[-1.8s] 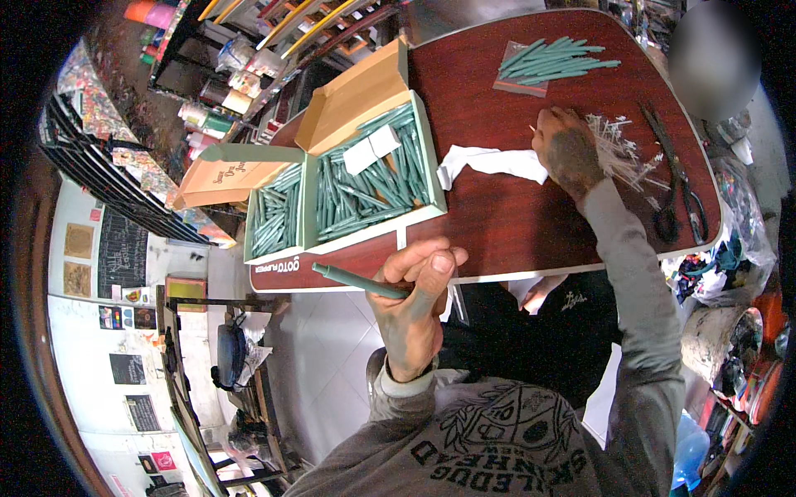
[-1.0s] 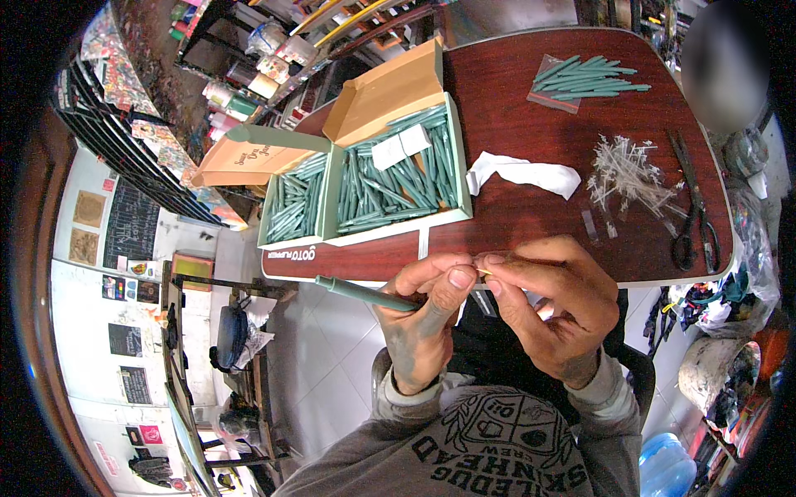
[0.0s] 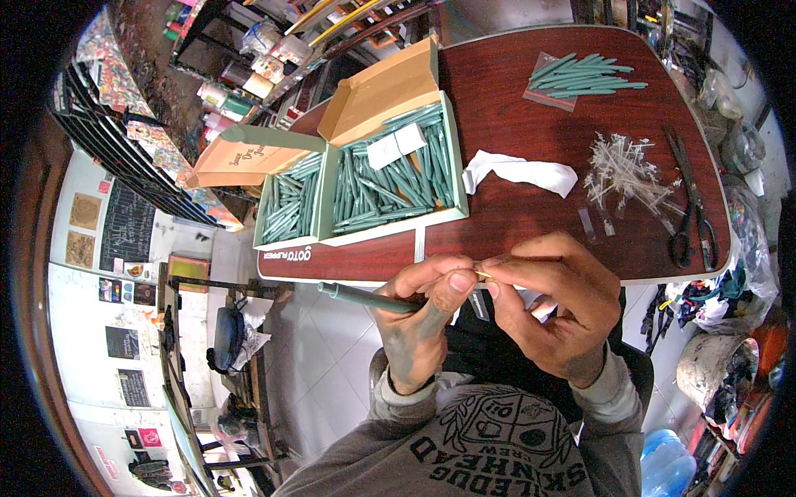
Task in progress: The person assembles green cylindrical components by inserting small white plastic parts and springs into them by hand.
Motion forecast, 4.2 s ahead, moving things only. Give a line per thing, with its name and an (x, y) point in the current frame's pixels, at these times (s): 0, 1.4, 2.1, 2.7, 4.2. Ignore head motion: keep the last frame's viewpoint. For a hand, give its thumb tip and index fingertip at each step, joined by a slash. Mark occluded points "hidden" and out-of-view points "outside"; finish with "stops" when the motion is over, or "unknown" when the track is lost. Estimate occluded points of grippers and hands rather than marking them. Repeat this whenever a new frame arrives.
green pen: (371, 299) (377, 301) (395, 318) (388, 292) (380, 312)
clear sticker strip with white lettering: (480, 278) (485, 281) (493, 247) (496, 257) (463, 256)
left hand: (459, 276)/(457, 261) (469, 289)/(463, 270) (473, 287)/(460, 267) (468, 290)/(472, 270) (462, 293)/(450, 277)

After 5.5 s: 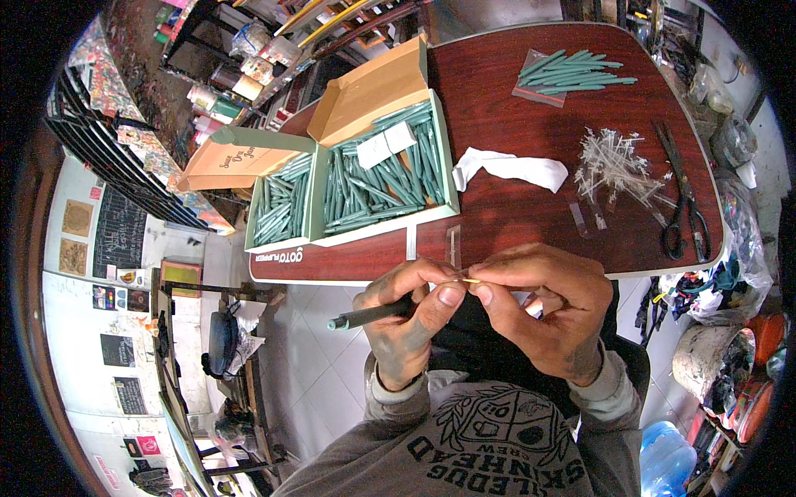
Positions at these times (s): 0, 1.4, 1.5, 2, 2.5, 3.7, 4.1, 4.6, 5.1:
green pen: (376, 313) (376, 315) (377, 321) (391, 341) (405, 355) (411, 384) (409, 372) (404, 372) (394, 373)
clear sticker strip with white lettering: (455, 255) (453, 256) (452, 255) (476, 285) (481, 288) (485, 299) (480, 303) (476, 310) (476, 309)
left hand: (454, 288)/(447, 281) (455, 281)/(431, 266) (455, 288)/(427, 274) (473, 296)/(455, 275) (487, 302)/(458, 282) (467, 304)/(459, 295) (485, 308)/(461, 289) (493, 311)/(462, 297) (487, 312)/(460, 296)
right hand: (491, 290)/(487, 272) (488, 292)/(485, 277) (489, 292)/(486, 277) (500, 299)/(494, 285) (510, 299)/(502, 285) (509, 302)/(502, 292) (512, 308)/(505, 297) stops

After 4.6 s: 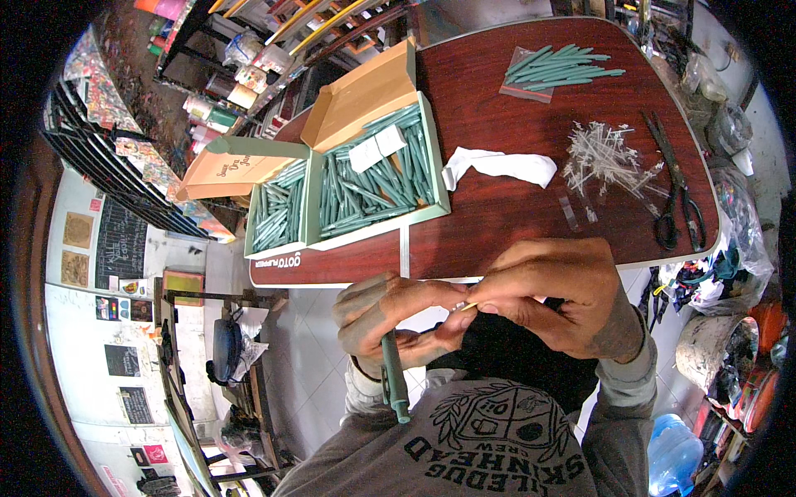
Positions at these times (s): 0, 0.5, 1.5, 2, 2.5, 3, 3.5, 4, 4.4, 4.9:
green pen: (393, 368) (384, 369) (341, 323) (344, 303) (385, 226) (413, 230) (417, 238) (396, 242) (400, 242) (397, 228)
clear sticker strip with white lettering: (461, 306) (461, 304) (437, 255) (429, 241) (539, 236) (473, 251) (469, 259) (471, 244) (490, 255) (453, 247)
left hand: (479, 307)/(447, 294) (473, 307)/(446, 293) (446, 276)/(417, 237) (431, 260)/(404, 225) (368, 226)/(393, 212) (430, 243)/(450, 229) (445, 253)/(449, 254) (395, 236)/(425, 219) (369, 225)/(390, 197) (359, 207)/(383, 172)
right hand: (497, 307)/(485, 298) (498, 306)/(484, 292) (471, 265)/(460, 195) (434, 283)/(437, 247) (536, 254)/(541, 243) (474, 269)/(479, 249) (477, 270)/(480, 256) (476, 265)/(479, 245) (488, 259)/(491, 246) (459, 242)/(456, 226)

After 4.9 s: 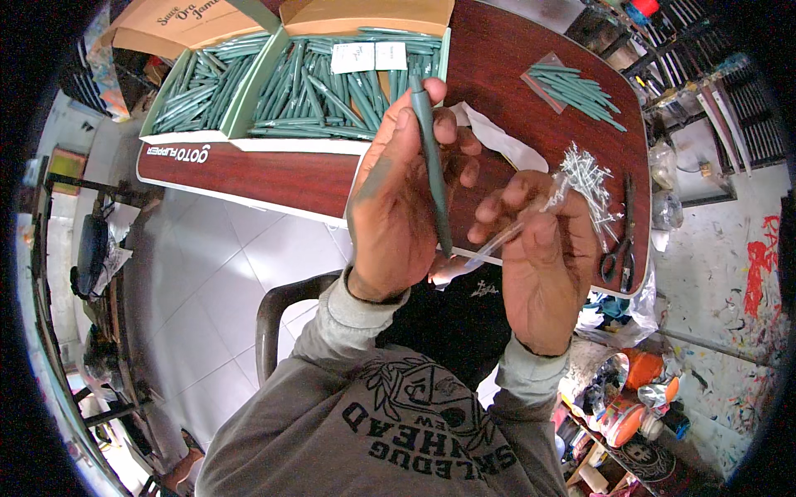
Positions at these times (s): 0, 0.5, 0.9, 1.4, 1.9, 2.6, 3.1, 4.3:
green pen: (433, 165) (418, 155) (401, 158) (392, 164) stops
clear sticker strip with white lettering: (520, 225) (508, 192) (492, 188) (481, 191) (429, 187) (405, 174) (401, 169) (399, 175)
left hand: (402, 114)/(444, 89) (371, 107)/(415, 86) (344, 113)/(407, 99) (341, 121)/(403, 95) (343, 124)/(399, 124) (325, 132)/(399, 121) (327, 144)/(400, 108) (321, 142)/(401, 119)
right hand: (539, 226)/(530, 204) (506, 219)/(512, 160) (493, 207)/(483, 175) (475, 202)/(488, 182) (427, 192)/(438, 181) (420, 175)/(423, 167) (402, 175)/(425, 158) (419, 177)/(417, 172)

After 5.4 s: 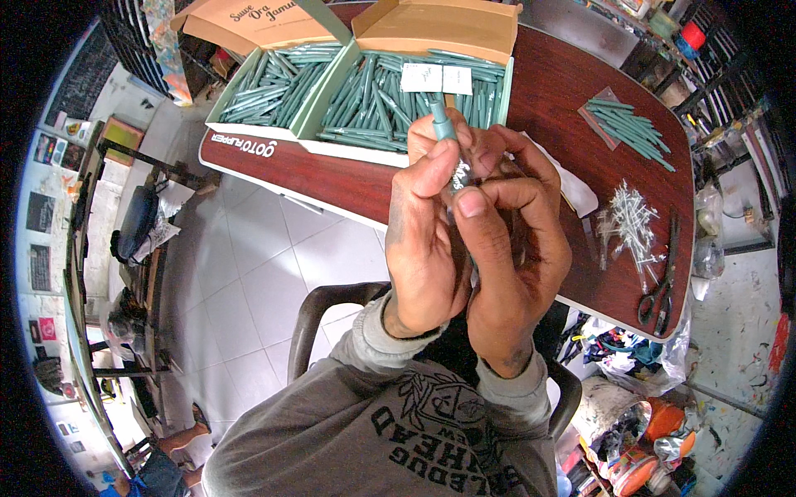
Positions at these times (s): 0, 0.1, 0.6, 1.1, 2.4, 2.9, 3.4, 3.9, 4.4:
green pen: (459, 181) (458, 183) (458, 185) (461, 186) (467, 170) (469, 157) (470, 152) (463, 152) (462, 146)
clear sticker strip with white lettering: (461, 193) (460, 194) (458, 191) (462, 192) (471, 190) (473, 180) (476, 170) (475, 166) (470, 158)
left hand: (425, 161)/(461, 135) (421, 156)/(461, 133) (414, 143)/(454, 132) (411, 145)/(453, 114) (463, 173)/(483, 122) (454, 132)/(476, 100) (450, 106)/(463, 94) (451, 89)/(483, 93) (429, 81)/(501, 66)
right hand: (458, 201)/(478, 199) (460, 203)/(477, 198) (461, 204)/(473, 201) (462, 202)/(478, 205) (479, 213)/(481, 207) (475, 217)/(489, 206) (478, 210)/(494, 210) (474, 217)/(487, 209) (469, 217)/(486, 210)

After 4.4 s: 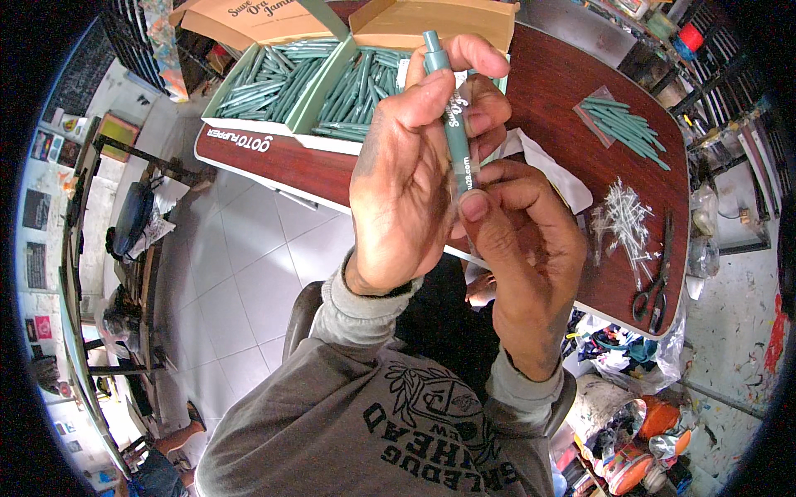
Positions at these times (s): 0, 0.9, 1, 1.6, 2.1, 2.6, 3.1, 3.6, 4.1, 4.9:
green pen: (456, 137) (452, 130) (454, 130) (460, 127) (497, 104) (513, 103) (515, 94) (521, 90) (515, 84) (512, 82)
clear sticker strip with white lettering: (464, 149) (460, 143) (462, 143) (467, 143) (506, 127) (518, 130) (519, 116) (522, 102) (518, 97) (515, 96)
left hand: (423, 71)/(495, 58) (414, 81)/(509, 37) (409, 77)/(504, 33) (404, 73)/(517, 29) (515, 103)/(502, 43) (513, 125)/(503, 105) (529, 113)/(513, 94) (524, 143)/(505, 107) (518, 134)/(498, 94) (517, 105)/(510, 83)
right hand: (463, 209)/(480, 202) (462, 207)/(482, 208) (462, 205)/(482, 207) (469, 200)/(487, 212) (499, 198)/(520, 208) (516, 192)/(525, 205) (512, 190)/(515, 200) (521, 187)/(541, 170) (518, 182)/(544, 164) (504, 179)/(513, 179)

